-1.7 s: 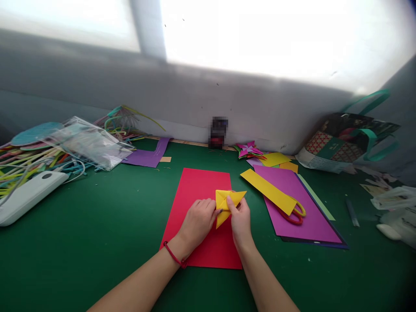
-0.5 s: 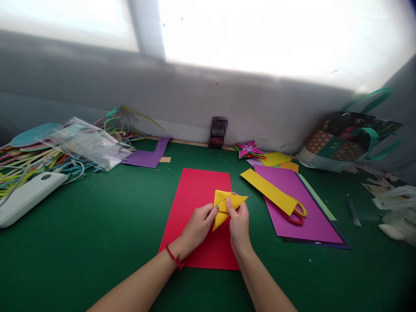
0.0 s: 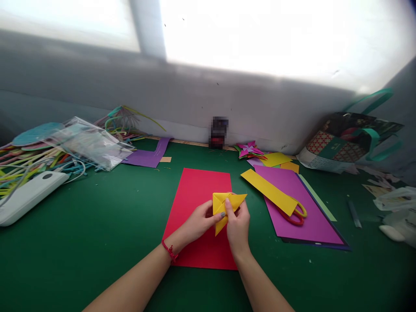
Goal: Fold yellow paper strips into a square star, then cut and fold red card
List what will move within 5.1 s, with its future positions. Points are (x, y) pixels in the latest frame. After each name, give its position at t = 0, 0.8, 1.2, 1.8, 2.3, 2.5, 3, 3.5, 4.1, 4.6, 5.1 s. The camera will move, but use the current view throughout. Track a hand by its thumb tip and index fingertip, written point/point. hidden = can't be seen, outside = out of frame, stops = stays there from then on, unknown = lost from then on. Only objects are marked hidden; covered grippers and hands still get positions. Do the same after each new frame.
folded yellow paper star: (224, 207) (222, 206) (220, 210) (213, 202) (220, 211) (221, 210) (223, 210) (221, 212) (219, 212) (218, 209) (219, 209)
left hand: (224, 212)/(227, 209) (219, 205)/(220, 215) (221, 206)/(221, 211) (212, 199)/(213, 205) (219, 205)/(219, 210) (221, 206)/(221, 211) (223, 206)/(222, 212) (221, 207)/(224, 213) (220, 208)/(222, 213) (219, 206)/(219, 209) (220, 205)/(221, 208)
right hand: (229, 199)/(230, 195) (227, 200)/(227, 197) (225, 200)/(225, 193) (222, 201)/(222, 212) (223, 201)/(222, 207) (227, 198)/(223, 204) (231, 196)/(236, 211) (233, 194)/(239, 209) (241, 193)/(240, 213) (222, 199)/(222, 208) (224, 198)/(221, 204)

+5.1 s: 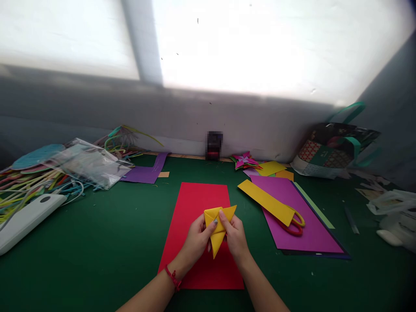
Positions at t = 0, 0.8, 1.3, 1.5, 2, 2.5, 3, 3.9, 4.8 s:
left hand: (218, 220)/(219, 223) (220, 224)/(222, 226) (220, 226)/(220, 228) (219, 226)/(214, 210) (215, 227)/(219, 209) (217, 227)/(221, 210) (218, 224)/(221, 218) (220, 224)/(222, 218) (221, 227)/(224, 220)
right hand: (222, 212)/(219, 219) (225, 211)/(223, 216) (224, 211)/(222, 215) (225, 209)/(221, 213) (226, 211)/(221, 213) (229, 212)/(223, 215) (223, 213)/(218, 216) (229, 208)/(226, 222) (241, 205)/(236, 198)

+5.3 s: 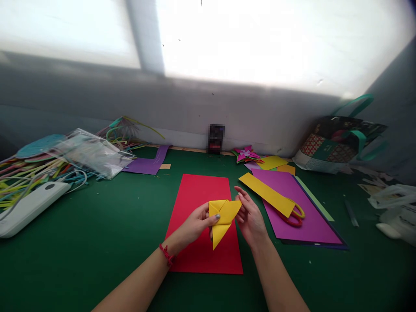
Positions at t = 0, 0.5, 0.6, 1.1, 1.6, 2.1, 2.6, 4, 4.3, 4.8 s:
folded yellow paper star: (222, 217) (222, 217) (222, 217) (220, 215) (215, 206) (216, 203) (222, 191) (217, 182) (227, 196) (215, 205)
left hand: (221, 215)/(226, 208) (221, 216)/(226, 208) (221, 216)/(226, 207) (219, 214)/(224, 205) (215, 206)/(217, 200) (214, 204)/(215, 205) (213, 180)/(218, 195) (214, 179)/(215, 179) (219, 191)/(227, 187) (216, 195)/(218, 199)
right hand: (241, 194)/(237, 188) (240, 195)/(239, 188) (240, 195)/(240, 188) (241, 195)/(242, 186) (229, 197)/(224, 206) (221, 203)/(219, 211) (228, 193)/(223, 185) (228, 184)/(225, 184) (228, 192)/(227, 193) (215, 212)/(215, 201)

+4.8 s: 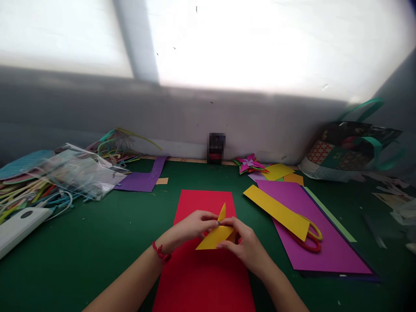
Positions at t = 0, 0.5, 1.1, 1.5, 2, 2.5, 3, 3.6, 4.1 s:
folded yellow paper star: (220, 233) (218, 232) (220, 228) (221, 229) (227, 222) (224, 222) (220, 230) (222, 220) (224, 217)
left hand: (220, 221)/(223, 224) (217, 218)/(222, 222) (219, 216)/(222, 220) (226, 229)/(228, 229) (226, 221)/(232, 219) (225, 227)/(224, 229) (222, 215)/(222, 226) (219, 215)/(218, 222) (219, 217)/(222, 217)
right hand: (219, 243)/(219, 227) (225, 240)/(224, 227) (228, 240)/(224, 223) (227, 241)/(229, 227) (234, 222)/(233, 221) (230, 233)/(228, 213) (223, 240)/(224, 240) (231, 225)/(230, 231) (233, 223)/(234, 233)

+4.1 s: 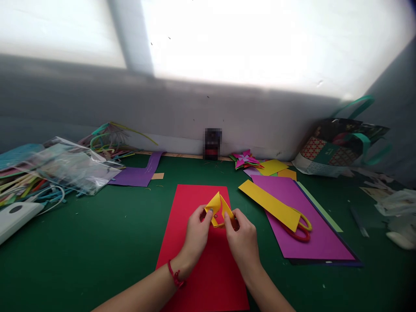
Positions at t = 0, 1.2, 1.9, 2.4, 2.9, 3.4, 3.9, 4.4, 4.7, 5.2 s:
folded yellow paper star: (218, 210) (219, 206) (221, 207) (219, 209) (225, 213) (226, 209) (227, 209) (236, 208) (227, 214) (221, 215)
left hand: (213, 209)/(216, 210) (215, 210)/(214, 201) (216, 210)/(218, 198) (216, 210)/(215, 205) (218, 210)/(217, 207) (219, 210)/(214, 209) (224, 218)/(226, 234) (219, 213)/(215, 224) (220, 208)/(221, 204) (218, 209)/(215, 216)
right hand: (227, 215)/(228, 225) (226, 214)/(222, 211) (228, 213)/(225, 213) (227, 216)/(219, 208) (231, 209)/(229, 205) (228, 211)/(224, 207) (236, 208)/(229, 205) (241, 206)/(242, 213) (231, 212)/(235, 223) (231, 211)/(223, 214)

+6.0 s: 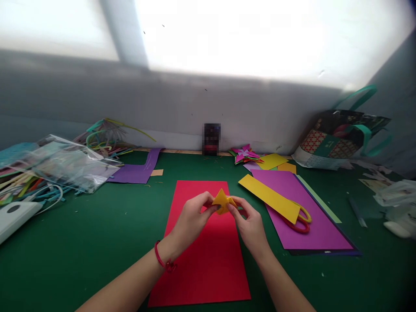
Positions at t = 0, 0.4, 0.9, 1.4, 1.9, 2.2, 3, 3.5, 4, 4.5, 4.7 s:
folded yellow paper star: (222, 202) (231, 198) (235, 196) (235, 195) (227, 206) (223, 201) (213, 202) (219, 210) (222, 212) stops
left hand: (219, 206)/(218, 209) (214, 200)/(220, 189) (193, 191)/(198, 240) (196, 190)/(187, 230) (219, 202)/(227, 220) (219, 201)/(222, 213) (210, 194)/(209, 208) (219, 202)/(219, 218) (223, 206)/(221, 221) (223, 206)/(224, 220) (218, 203)/(223, 224)
right hand: (230, 205)/(226, 199) (236, 208)/(238, 203) (241, 204)/(243, 200) (240, 204)/(242, 200) (234, 212)/(235, 209) (245, 201)/(238, 191) (232, 216)/(225, 199) (224, 230)/(223, 217) (222, 230)/(229, 191) (223, 220)/(226, 197) (225, 215)/(227, 197)

